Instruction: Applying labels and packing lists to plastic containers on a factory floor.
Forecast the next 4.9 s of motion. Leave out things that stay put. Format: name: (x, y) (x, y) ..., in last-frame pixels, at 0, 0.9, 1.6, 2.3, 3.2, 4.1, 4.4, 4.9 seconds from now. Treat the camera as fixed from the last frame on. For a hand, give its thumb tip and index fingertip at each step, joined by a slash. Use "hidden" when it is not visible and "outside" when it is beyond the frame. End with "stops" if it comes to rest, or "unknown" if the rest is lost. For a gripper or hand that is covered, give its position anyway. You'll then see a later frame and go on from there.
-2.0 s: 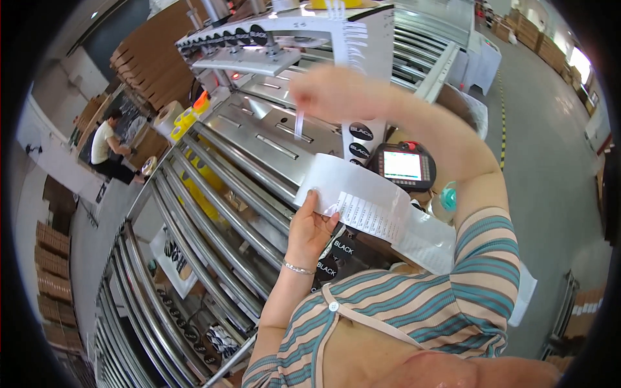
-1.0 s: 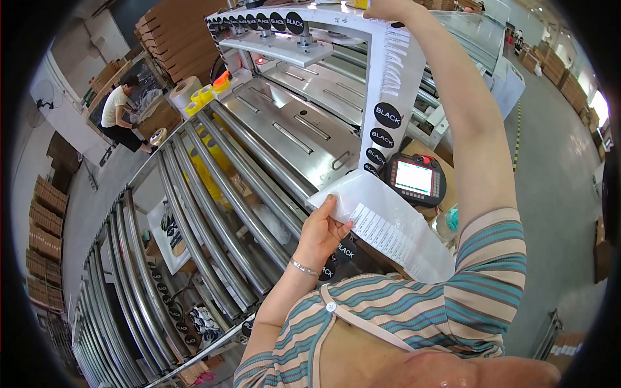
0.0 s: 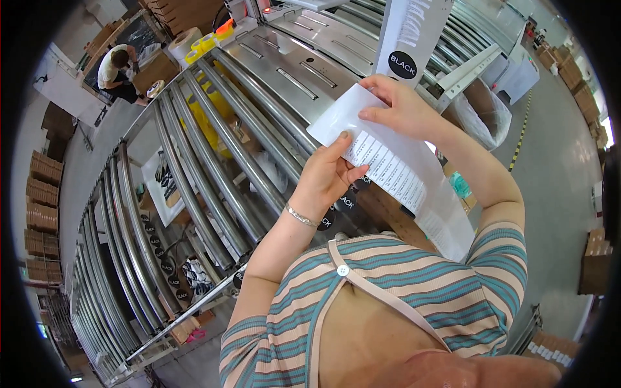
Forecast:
long white label backing sheet: (400, 167) (416, 180) (392, 170) (386, 170) (379, 184) stops
small white label strip: hidden (354, 144) outside hidden hidden hidden hidden hidden
left hand: (344, 133)/(357, 133) (331, 130)/(345, 126) (335, 134)/(350, 134) (334, 137)/(346, 138) (333, 159)/(346, 159) (336, 161)/(348, 161) (336, 161)/(349, 162) (334, 151)/(349, 152)
right hand: (364, 112)/(360, 92) (362, 137)/(366, 131) outside outside (409, 54)/(404, 39) (413, 39)/(412, 17) (414, 31)/(414, 7) (401, 21)/(400, 0)

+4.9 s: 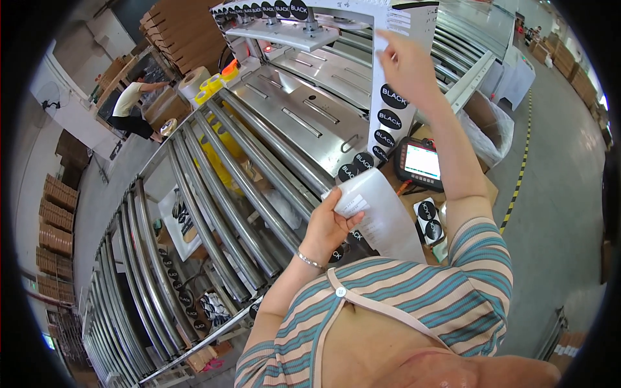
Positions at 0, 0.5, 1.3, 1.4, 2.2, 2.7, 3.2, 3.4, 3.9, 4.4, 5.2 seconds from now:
long white label backing sheet: (380, 211) (389, 222) (394, 233) (394, 234) (385, 235) (395, 233) (382, 201) (385, 201) (385, 202) (381, 207) (385, 238)
left hand: (335, 188)/(349, 187) (340, 187)/(353, 183) (328, 184)/(339, 178) (330, 185)/(342, 178) (330, 180)/(346, 173) (324, 175)/(340, 167) (324, 180)/(339, 176) (326, 179)/(340, 175) (327, 180)/(341, 176) (326, 186)/(342, 182) (325, 189)/(343, 181)
right hand: (382, 55)/(378, 34) (363, 200)/(356, 184) (360, 191)/(364, 179) (361, 192)/(365, 180) (355, 186)/(357, 174) (355, 186)/(359, 182) outside outside outside (350, 78)/(350, 55) (364, 192)/(360, 182)

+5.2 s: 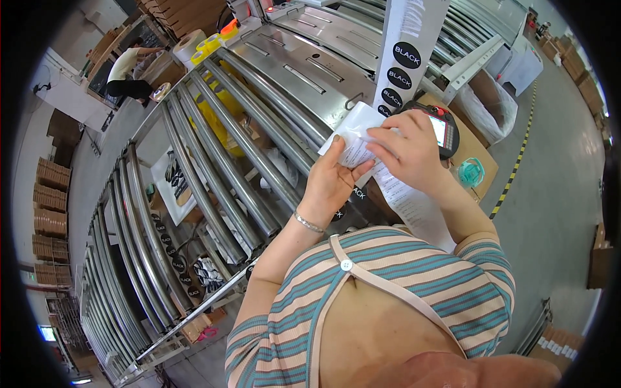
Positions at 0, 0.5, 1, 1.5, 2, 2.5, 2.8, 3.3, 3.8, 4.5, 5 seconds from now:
long white label backing sheet: (400, 192) (402, 199) (396, 196) (399, 204) (394, 171) (391, 165) (391, 165) (389, 154) (392, 161) (399, 170) (392, 154)
small white label strip: hidden hidden hidden (360, 169) outside hidden hidden hidden hidden hidden hidden
left hand: (337, 137)/(355, 131) (347, 144)/(362, 140) (346, 142)/(360, 140) (341, 143)/(359, 142) (346, 143)/(361, 144) (339, 140)/(354, 141) (340, 139)/(356, 140) (331, 125)/(348, 124) (325, 115)/(347, 114) (327, 116)/(347, 114) (333, 122)/(350, 123)
right hand: (379, 141)/(377, 129) (372, 154)/(374, 145) (374, 151)/(374, 147) (369, 170)/(371, 165) outside outside outside outside (369, 123)/(366, 114) (364, 131)/(366, 124) outside

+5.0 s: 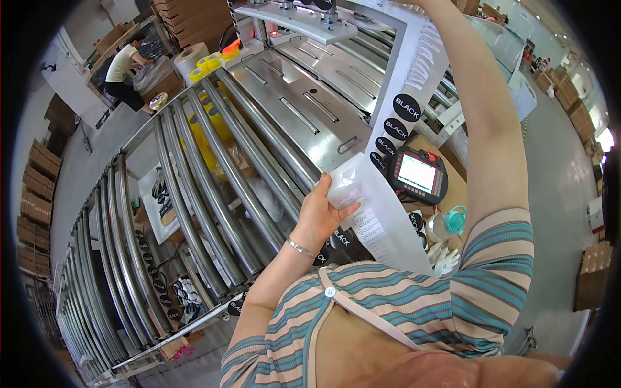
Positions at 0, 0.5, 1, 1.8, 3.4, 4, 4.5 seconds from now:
long white label backing sheet: (380, 211) (378, 210) (376, 209) (373, 253) (364, 242) (374, 217) (370, 205)
left hand: (325, 175)/(342, 176) (324, 175)/(342, 177) (323, 175)/(339, 176) (333, 224)/(350, 220) (311, 174)/(334, 174) (318, 176)/(337, 180) (319, 171)/(337, 174)
right hand: outside outside outside (390, 242)/(389, 245) (342, 200)/(349, 197) outside outside

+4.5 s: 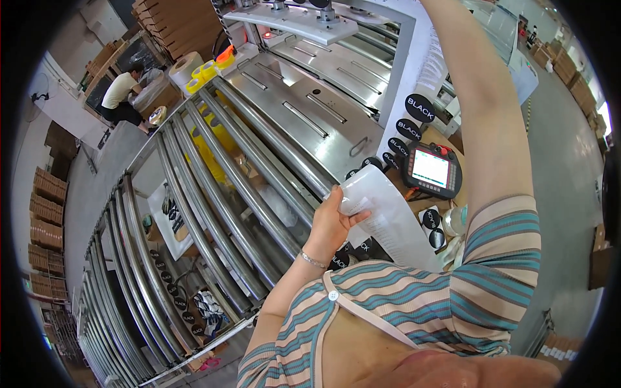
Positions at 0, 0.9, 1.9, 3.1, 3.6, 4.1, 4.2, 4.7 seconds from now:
long white label backing sheet: (390, 215) (385, 220) (392, 201) (384, 203) (385, 223) (388, 226) (390, 222) (396, 202)
small white label strip: hidden hidden hidden hidden hidden hidden (347, 191) (340, 19)
left hand: (335, 186)/(353, 186) (316, 170)/(341, 165) (323, 167)/(344, 165) (314, 169)/(336, 165) (321, 173)/(341, 172) (318, 170)/(340, 166) (321, 167)/(342, 163) (329, 165)/(348, 163)
right hand: outside (368, 179)/(362, 170) outside (357, 119)/(337, 98) (364, 177)/(360, 169) (363, 184)/(357, 179) (364, 183)/(361, 179) (352, 16)/(356, 13)

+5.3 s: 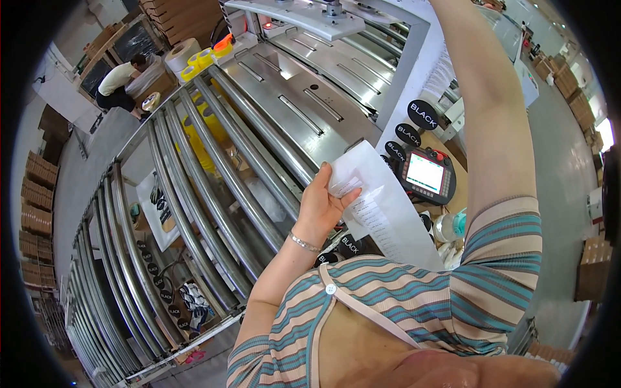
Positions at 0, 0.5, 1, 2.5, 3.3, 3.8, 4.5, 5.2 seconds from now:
long white label backing sheet: (385, 202) (386, 203) (391, 231) (387, 195) (387, 202) (377, 240) (371, 291) (410, 263)
left hand: (324, 164)/(342, 164) (320, 166)/(339, 165) (316, 165)/(340, 165) (323, 157)/(342, 157) (321, 163)/(341, 164) (342, 215)/(344, 205) (330, 228)/(339, 206) (389, 196)/(392, 191)
right hand: outside outside (372, 185)/(365, 174) outside outside (391, 241)/(384, 218) (391, 312)/(386, 293) (417, 287)/(413, 275)

